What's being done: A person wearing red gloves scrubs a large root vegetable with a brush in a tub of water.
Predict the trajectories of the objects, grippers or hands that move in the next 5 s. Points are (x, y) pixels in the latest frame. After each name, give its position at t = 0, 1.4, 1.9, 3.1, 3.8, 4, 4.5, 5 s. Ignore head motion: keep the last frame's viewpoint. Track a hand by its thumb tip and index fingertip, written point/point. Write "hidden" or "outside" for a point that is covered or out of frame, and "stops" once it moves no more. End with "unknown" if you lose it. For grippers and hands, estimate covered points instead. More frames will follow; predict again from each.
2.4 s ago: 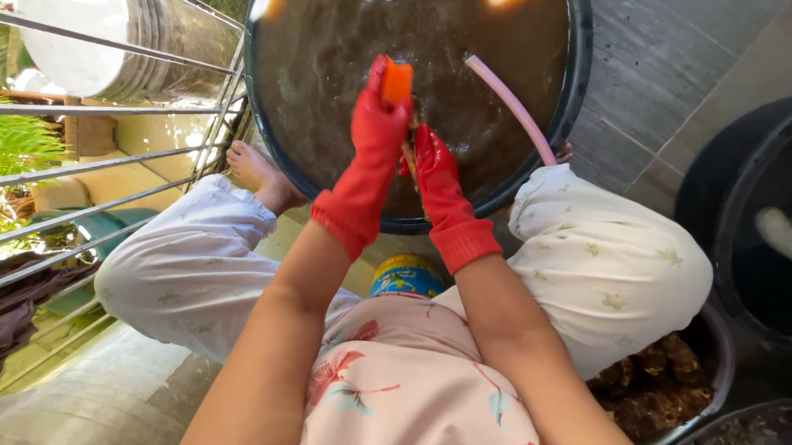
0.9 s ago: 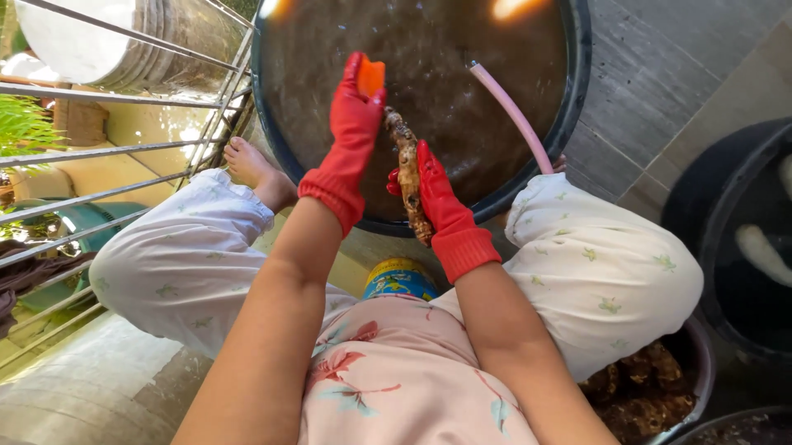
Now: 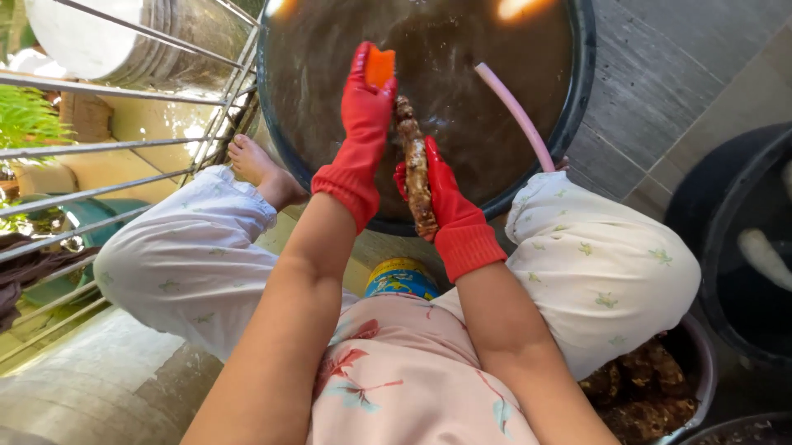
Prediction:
orange scrub brush: (380, 68) (399, 81) (391, 87) (392, 102) (362, 117) (383, 112) (397, 61) (419, 60)
left hand: (391, 80)/(364, 45) (405, 94)/(392, 52) (398, 102)/(381, 62) (397, 122)/(384, 72) (368, 130)/(363, 94) (392, 129)/(371, 84) (400, 80)/(389, 38) (422, 80)/(410, 32)
right hand: (430, 143)/(417, 144) (419, 147)/(401, 160) (416, 150)/(394, 172) (414, 137)/(392, 160) (410, 137)/(398, 129) (424, 122)/(405, 124) (432, 134)/(388, 140) (430, 137)/(399, 189)

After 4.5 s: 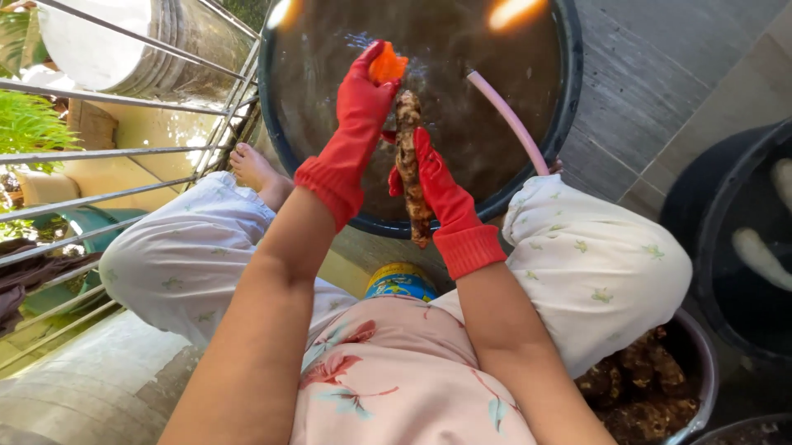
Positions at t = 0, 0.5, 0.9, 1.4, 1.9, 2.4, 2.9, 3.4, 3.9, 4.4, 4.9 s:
orange scrub brush: (387, 66) (409, 63) (357, 121) (393, 86) (384, 119) (400, 115) (404, 139) (426, 133) (367, 133) (406, 151) (425, 104)
slender knobby root vegetable: (411, 167) (409, 175) (421, 168) (411, 172) (438, 157) (430, 149) (433, 147) (439, 136) (433, 141) (435, 122) (421, 138)
left hand: (391, 83)/(380, 44) (412, 82)/(399, 36) (374, 137)/(355, 102) (410, 101)/(385, 60) (381, 139)/(381, 95) (419, 133)/(391, 86) (407, 160)/(405, 119) (426, 157)/(426, 114) (376, 142)/(350, 105) (401, 174)/(401, 133) (415, 128)/(419, 82)
right hand: (423, 130)/(381, 139) (421, 134)/(393, 186) (448, 130)/(406, 131) (422, 126)/(399, 138) (469, 105)/(420, 130) (466, 115)/(433, 109) (465, 114)/(435, 107) (463, 81)/(439, 96) (450, 115)/(432, 116) (447, 110)/(431, 111) (411, 149)/(410, 117)

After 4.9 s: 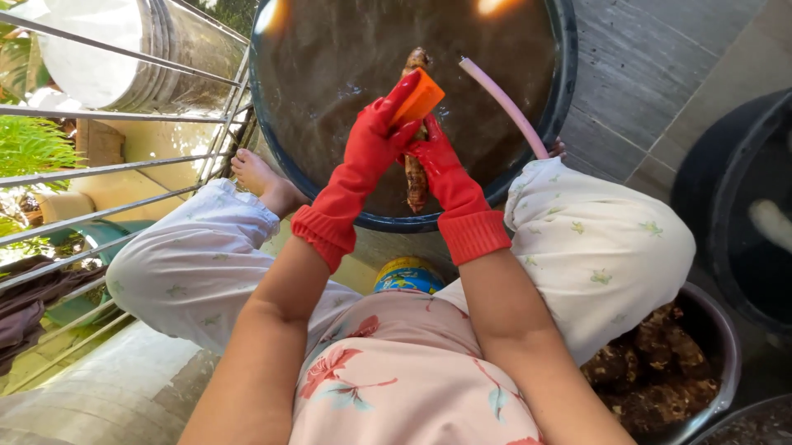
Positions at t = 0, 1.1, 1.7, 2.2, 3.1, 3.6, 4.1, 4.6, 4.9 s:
orange scrub brush: (417, 100) (350, 58) (331, 150) (343, 167) (334, 180) (335, 181) (338, 177) (299, 115) (284, 99)
slender knobby root vegetable: (416, 133) (395, 144) (421, 166) (429, 148) (771, 308) outside hidden hidden hidden
left hand: (409, 124)/(410, 78) (358, 76)/(337, 29) (352, 168)/(327, 136) (347, 164)/(313, 147) (331, 173)/(303, 161) (329, 171)/(306, 159) (333, 163)/(303, 157) (297, 100)/(265, 76) (275, 87)/(250, 72)
right hand: (406, 145)/(404, 114) (400, 176)/(409, 128) (394, 187)/(435, 147) (440, 139)/(415, 143) (770, 329)/(763, 265) outside (760, 418)/(788, 428) (488, 91)/(495, 79) (443, 101)/(484, 102)

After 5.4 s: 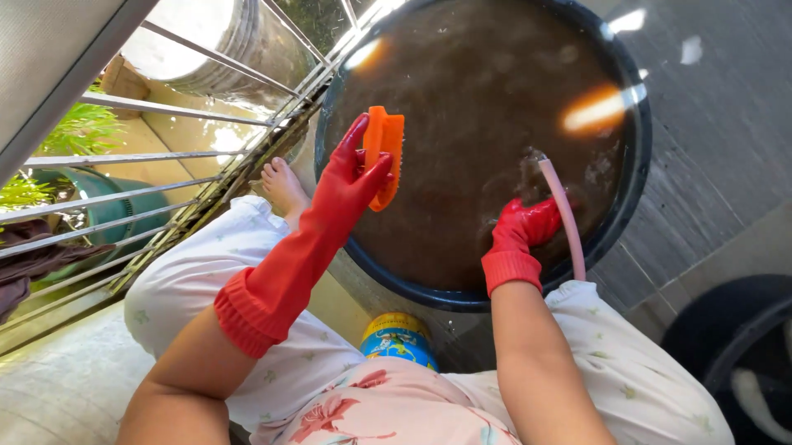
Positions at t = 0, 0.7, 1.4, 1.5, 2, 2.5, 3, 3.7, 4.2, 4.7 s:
orange scrub brush: (384, 156) (395, 157) (405, 179) (409, 191) (456, 239) (386, 180) (463, 247) (472, 211) (472, 224) (473, 239)
thick dark root vegetable: hidden hidden (464, 201) (466, 192) (466, 208) (470, 239) (459, 213) (463, 242) (463, 228) (464, 202)
left hand: (384, 162)/(362, 116) (400, 166)/(378, 120) (413, 187)/(396, 144) (417, 200)/(402, 158) (454, 260)/(453, 218) (399, 196)/(379, 161) (456, 265)/(467, 230) (469, 228)/(469, 189) (414, 198)/(418, 155) (464, 257)/(476, 228)
right hand: (518, 197)/(564, 187) (516, 202)/(530, 202) (495, 193)/(461, 188) (490, 198)/(456, 194) (482, 234)/(458, 229) (491, 232)/(470, 223) (483, 212)/(448, 210) (482, 216)/(459, 210) (483, 224)/(464, 214) (481, 212)/(458, 210)

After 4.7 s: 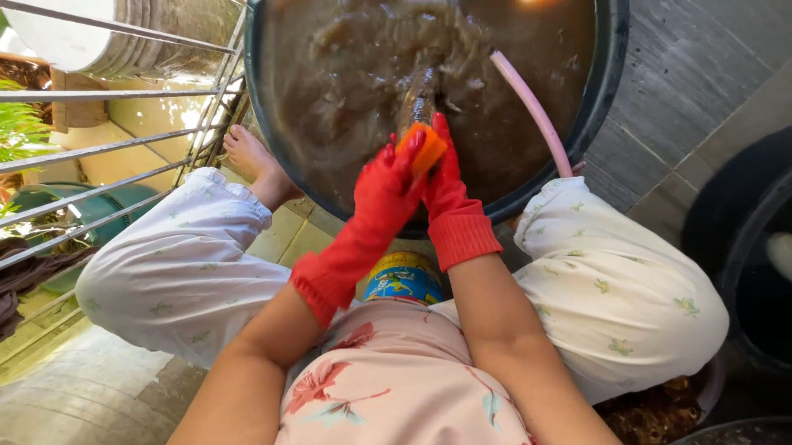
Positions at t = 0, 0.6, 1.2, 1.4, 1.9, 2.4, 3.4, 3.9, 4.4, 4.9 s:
orange scrub brush: (426, 148) (432, 137) (370, 103) (426, 153) (416, 70) (450, 93) (466, 102) (449, 144) (395, 64) (420, 167)
thick dark root vegetable: (420, 112) (421, 107) (435, 127) (431, 112) (442, 132) (443, 146) (456, 149) (456, 119) (454, 131) (430, 114)
left hand: (424, 172)/(423, 135) (434, 160)/(426, 115) (377, 108)/(359, 74) (431, 177)/(416, 128) (430, 80)/(417, 47) (461, 97)/(447, 69) (475, 120)/(466, 77) (456, 165)/(449, 116) (395, 85)/(378, 41) (425, 188)/(414, 137)
right hand: (439, 119)/(416, 124) (440, 131)/(421, 125) (462, 127)/(422, 125) (461, 121)/(425, 122) (473, 112)/(438, 124) (461, 124)/(437, 131) (484, 118)/(455, 127) (473, 119)/(449, 123) (480, 139)/(441, 131) (453, 129)/(426, 130)

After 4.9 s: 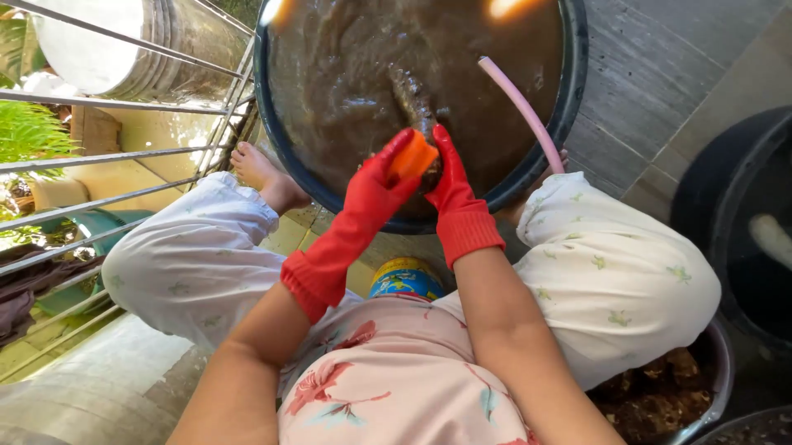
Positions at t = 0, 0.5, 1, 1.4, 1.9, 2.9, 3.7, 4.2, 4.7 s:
orange scrub brush: (413, 157) (407, 124) (393, 92) (392, 135) (384, 114) (385, 74) (377, 110) (376, 69) (379, 71)
thick dark root vegetable: (420, 119) (422, 138) (422, 120) (430, 119) (421, 134) (416, 163) (414, 155) (412, 156) (408, 152)
left hand: (419, 177)/(406, 129) (425, 141)/(403, 96) (405, 113)/(380, 68) (396, 153)/(381, 113) (401, 136)/(369, 92) (398, 98)/(369, 50) (388, 127)/(360, 88) (386, 86)/(360, 52) (389, 84)/(361, 54)
right hand: (441, 129)/(417, 135) (449, 125)/(422, 132) (451, 115)/(419, 115) (458, 120)/(427, 128) (430, 132)/(416, 134) (399, 176)/(434, 134) (396, 157)/(423, 142) (392, 177)/(411, 152) (392, 182)/(426, 144)

